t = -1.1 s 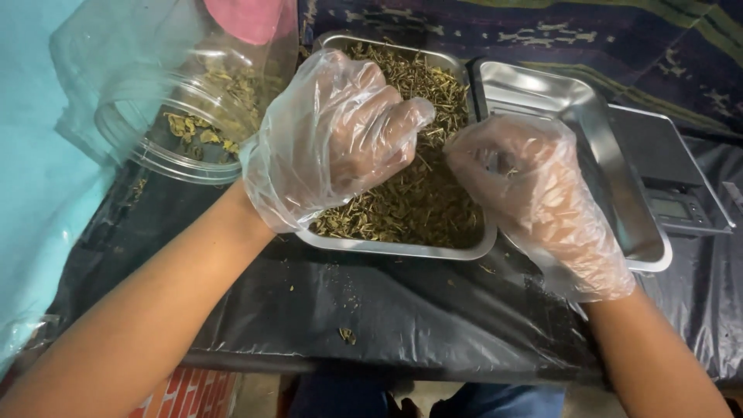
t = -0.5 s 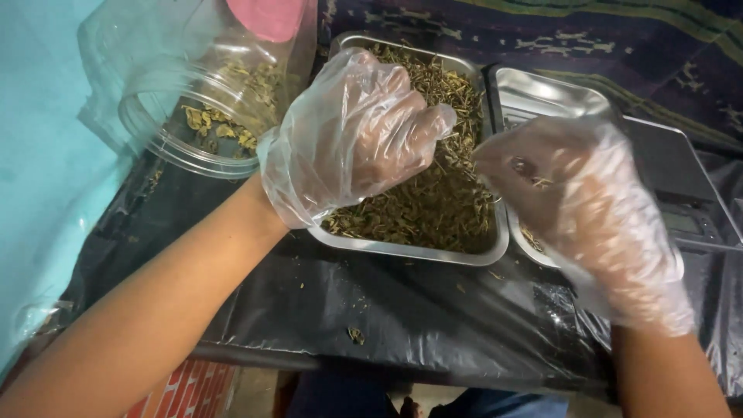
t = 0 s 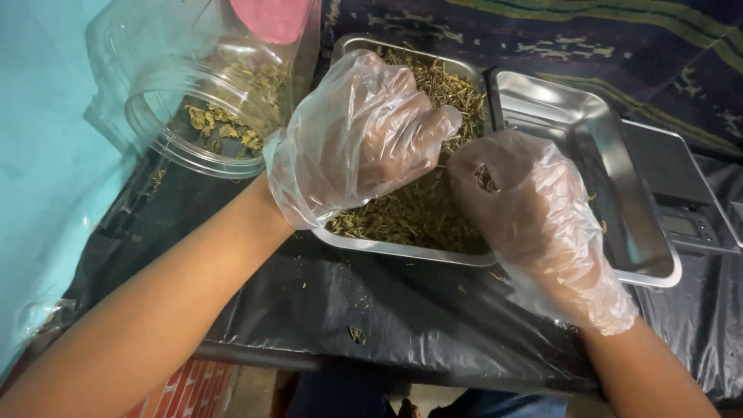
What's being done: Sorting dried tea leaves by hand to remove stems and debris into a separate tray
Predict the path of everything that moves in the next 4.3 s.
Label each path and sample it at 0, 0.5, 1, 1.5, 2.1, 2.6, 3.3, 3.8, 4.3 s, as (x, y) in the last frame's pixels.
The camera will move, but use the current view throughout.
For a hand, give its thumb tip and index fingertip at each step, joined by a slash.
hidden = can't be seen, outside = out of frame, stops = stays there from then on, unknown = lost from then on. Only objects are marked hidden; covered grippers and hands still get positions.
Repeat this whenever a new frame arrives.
small bunch of dried tea stems: (484, 178) (518, 184) hidden hidden hidden (457, 135) (531, 116) hidden hidden
left hand: (426, 109)/(443, 95) (420, 116)/(434, 100) (415, 120)/(428, 104) (417, 124)/(429, 107) (415, 112)/(425, 92) (413, 114)/(420, 95) (414, 120)/(420, 100) (419, 123)/(423, 102) (419, 125)/(422, 102)
right hand: (460, 161)/(460, 164) (472, 181)/(471, 174) (468, 228)/(480, 234) (512, 189)/(513, 209) (448, 138)/(457, 115) (459, 128)/(464, 128) (526, 117)/(525, 118) (457, 121)/(459, 130) (487, 110)/(497, 124)

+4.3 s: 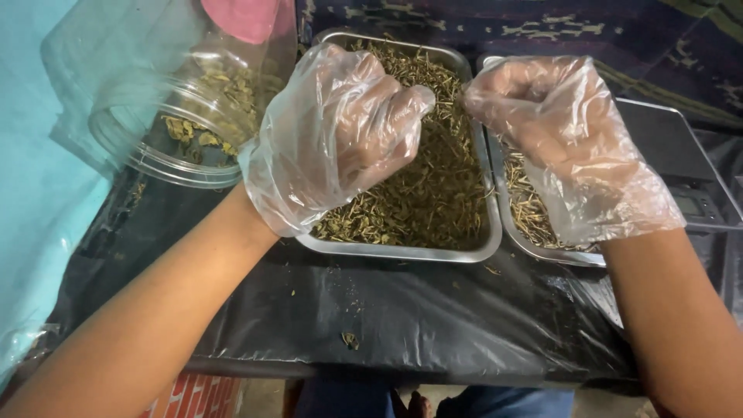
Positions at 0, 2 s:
left hand: (397, 121)/(399, 96) (439, 141)/(433, 113)
right hand: (466, 101)/(477, 115) (461, 123)/(465, 127)

